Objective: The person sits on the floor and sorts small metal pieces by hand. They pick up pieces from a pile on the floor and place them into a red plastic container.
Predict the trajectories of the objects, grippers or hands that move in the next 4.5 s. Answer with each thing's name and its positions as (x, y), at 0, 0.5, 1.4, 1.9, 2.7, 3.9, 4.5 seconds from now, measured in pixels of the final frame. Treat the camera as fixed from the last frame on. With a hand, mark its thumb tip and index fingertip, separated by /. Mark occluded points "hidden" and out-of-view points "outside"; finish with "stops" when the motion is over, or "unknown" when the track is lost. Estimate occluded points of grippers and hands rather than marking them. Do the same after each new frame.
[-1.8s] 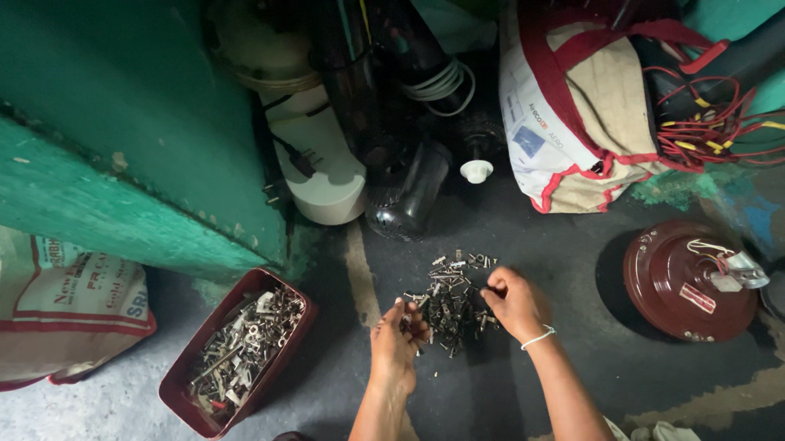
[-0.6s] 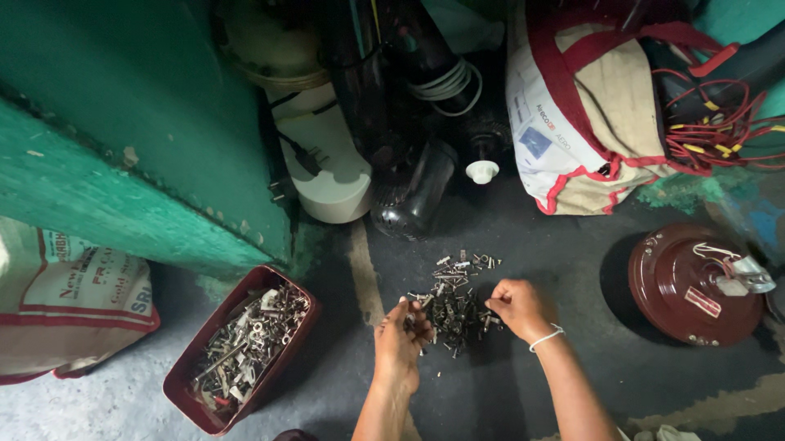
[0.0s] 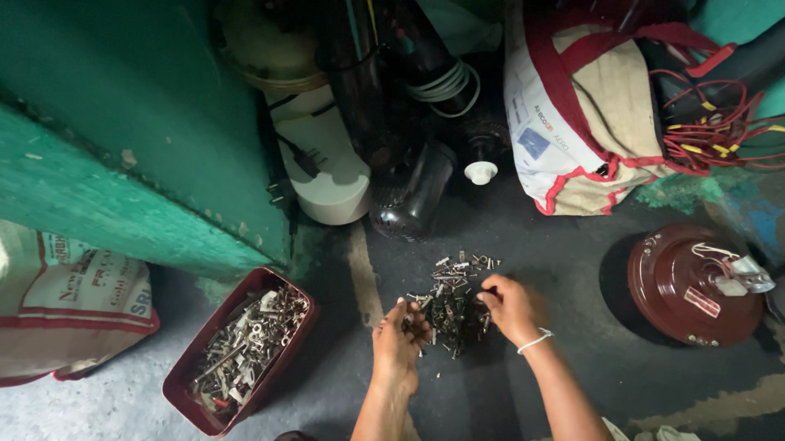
handful of nuts and metal bits: (411, 325) (409, 324) (411, 326) (411, 325) (410, 325) (391, 324) (399, 331)
left hand: (401, 301)/(417, 310) (401, 301)/(416, 311) (402, 300)/(418, 310) (401, 301)/(417, 311) (402, 300)/(417, 310) (372, 300)/(389, 310) (385, 299)/(395, 318)
right hand: (479, 296)/(485, 288) (489, 298)/(495, 297) (495, 290)/(497, 285) (493, 302)/(502, 301) (479, 289)/(483, 283) (518, 284)/(507, 276) (501, 302)/(505, 295)

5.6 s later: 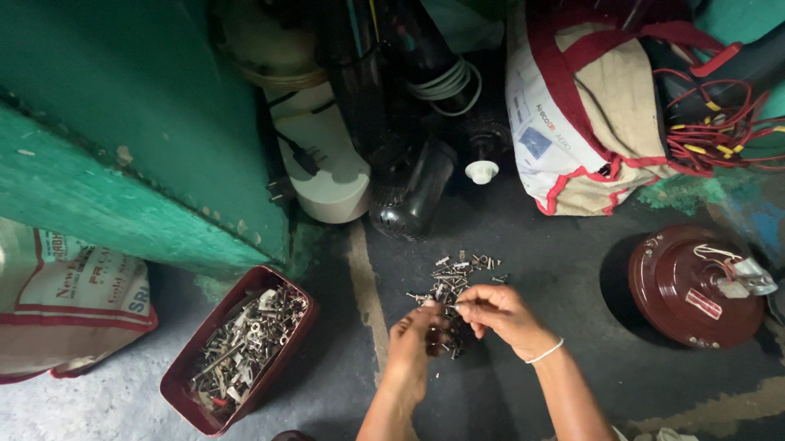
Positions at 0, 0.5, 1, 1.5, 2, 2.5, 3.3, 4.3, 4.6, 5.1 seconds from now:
handful of nuts and metal bits: (428, 333) (427, 335) (427, 335) (407, 336) (407, 335) (406, 335) (408, 334) (423, 333) (415, 339) (391, 325)
left hand: (430, 305)/(439, 317) (436, 311)/(440, 311) (417, 315)/(431, 318) (392, 297)/(404, 327) (391, 297)/(403, 326) (391, 296)/(404, 326) (392, 297)/(403, 327) (409, 311)/(429, 316) (409, 305)/(417, 330) (375, 299)/(389, 310)
right hand: (462, 310)/(458, 309) (461, 311)/(453, 310) (451, 322)/(442, 316) (493, 287)/(499, 284) (501, 291)/(511, 290) (499, 287)/(506, 287) (505, 305)/(512, 299) (445, 332)/(447, 319) (516, 302)/(520, 288) (545, 303)/(545, 296)

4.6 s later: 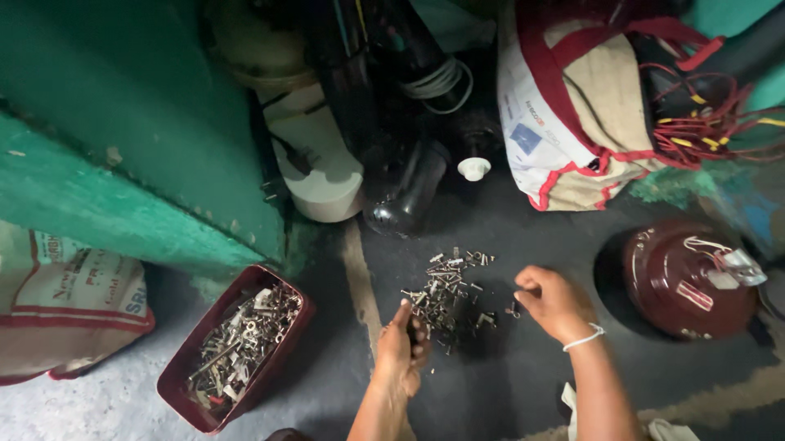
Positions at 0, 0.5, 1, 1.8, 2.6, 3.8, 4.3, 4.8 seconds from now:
handful of nuts and metal bits: (411, 334) (388, 322) (406, 330) (415, 330) (407, 331) hidden hidden hidden
left hand: (405, 301)/(413, 326) (370, 296)/(385, 306) (389, 305)/(406, 316) (404, 302)/(420, 315) (395, 296)/(407, 318) (344, 344)/(306, 315) (494, 348)/(472, 307) (474, 302)/(455, 270)
right hand: (511, 296)/(514, 282) (539, 296)/(539, 289) (502, 337)/(507, 331) (486, 311)/(492, 305) (505, 310)/(509, 306) (518, 291)/(516, 289) (534, 283)/(532, 278) (544, 272)/(543, 266)

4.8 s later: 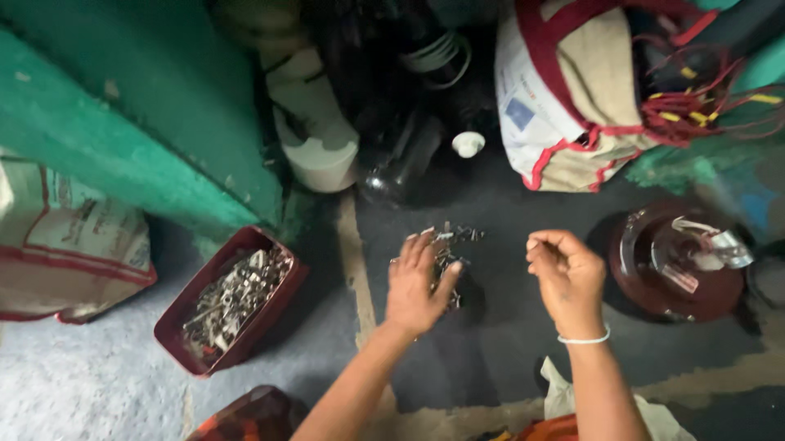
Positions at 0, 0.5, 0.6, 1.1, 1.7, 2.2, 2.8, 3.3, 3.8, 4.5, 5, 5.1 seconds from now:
pile of small screws and metal pieces: (449, 263) (450, 276) (444, 293) (442, 301) stops
left hand: (461, 268)/(445, 238) (504, 284)/(489, 228) (506, 307)/(497, 248) (419, 294)/(397, 244) (371, 264)/(392, 262) (404, 273)/(417, 272) (396, 275)/(415, 277) (397, 270)/(414, 273) (394, 267)/(411, 266) (403, 270)/(418, 270) (399, 269)/(412, 280) (397, 270)/(406, 283)
right hand: (531, 241)/(531, 237) (524, 241)/(522, 235) (525, 241)/(523, 236) (519, 268)/(516, 258) (488, 290)/(483, 280) (482, 290)/(486, 280) (506, 267)/(507, 264) (476, 242)/(468, 217) (507, 302)/(504, 294) (478, 295)/(478, 288) (490, 300)/(495, 297) (489, 304)/(497, 300)

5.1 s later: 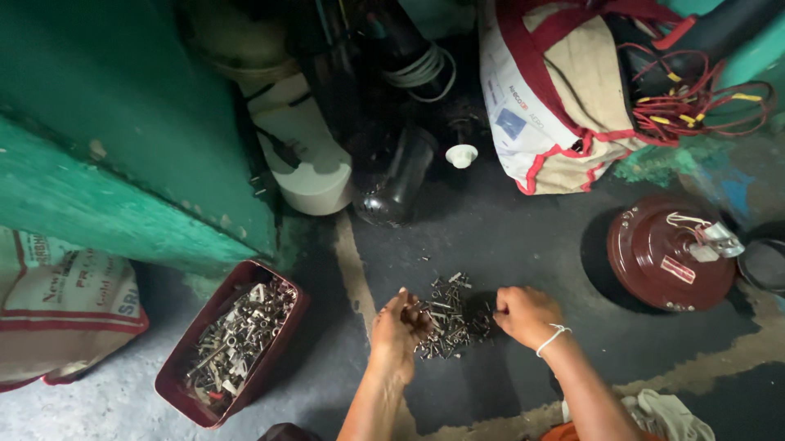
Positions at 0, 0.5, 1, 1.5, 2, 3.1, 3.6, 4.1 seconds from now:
handful of small metal fasteners: (410, 316) (405, 314) (406, 314) (408, 313) (423, 321) (414, 321) (431, 329) (428, 323)
left hand: (401, 291)/(412, 304) (393, 292)/(412, 294) (394, 288)/(413, 287) (396, 288)/(415, 286) (411, 298)/(429, 299) (410, 291)/(412, 318) (421, 302)/(443, 310) (418, 300)/(438, 304)
right hand: (497, 315)/(504, 311) (467, 311)/(461, 301) (485, 321)/(476, 316) (487, 286)/(490, 271) (455, 313)/(455, 301) (508, 300)/(508, 293) (506, 330)/(509, 316) (492, 311)/(498, 299)

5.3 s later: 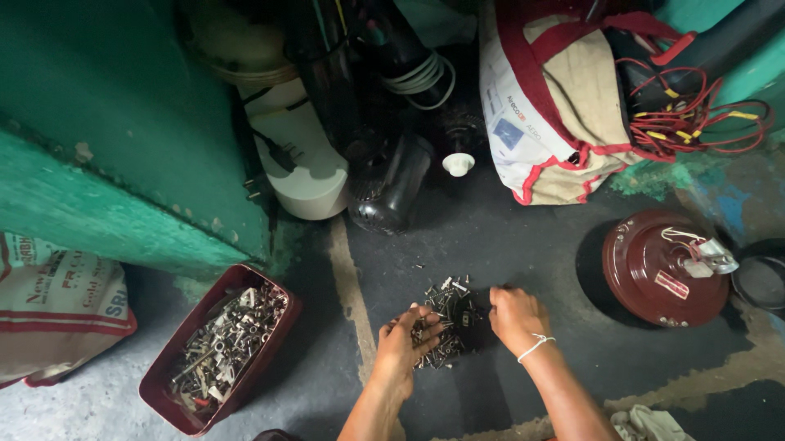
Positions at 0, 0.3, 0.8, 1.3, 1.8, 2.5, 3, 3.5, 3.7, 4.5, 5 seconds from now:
pile of small screws and metal pieces: (450, 321) (450, 321) (450, 321) (450, 321) (450, 321) (450, 321) (433, 327) (444, 318) stops
handful of small metal fasteners: (421, 331) (421, 332) (418, 330) (418, 330) (423, 339) (426, 339) (396, 331) (396, 329) (396, 329) (418, 334) (410, 334)
left hand: (412, 305)/(429, 312) (413, 308)/(432, 312) (411, 307)/(428, 311) (410, 307)/(428, 312) (415, 311)/(434, 319) (413, 309)/(428, 318) (387, 295)/(391, 324) (391, 297)/(392, 322) (392, 297)/(393, 320) (409, 309)/(428, 319) (405, 303)/(410, 325)
right hand: (495, 308)/(495, 301) (454, 325)/(456, 319) (474, 304)/(477, 303) (494, 299)/(493, 292) (491, 321)/(489, 309) (464, 346)/(458, 336) (462, 326)/(452, 321) (484, 296)/(483, 289) (490, 304)/(488, 285) (490, 285)/(491, 278) (479, 295)/(482, 292)

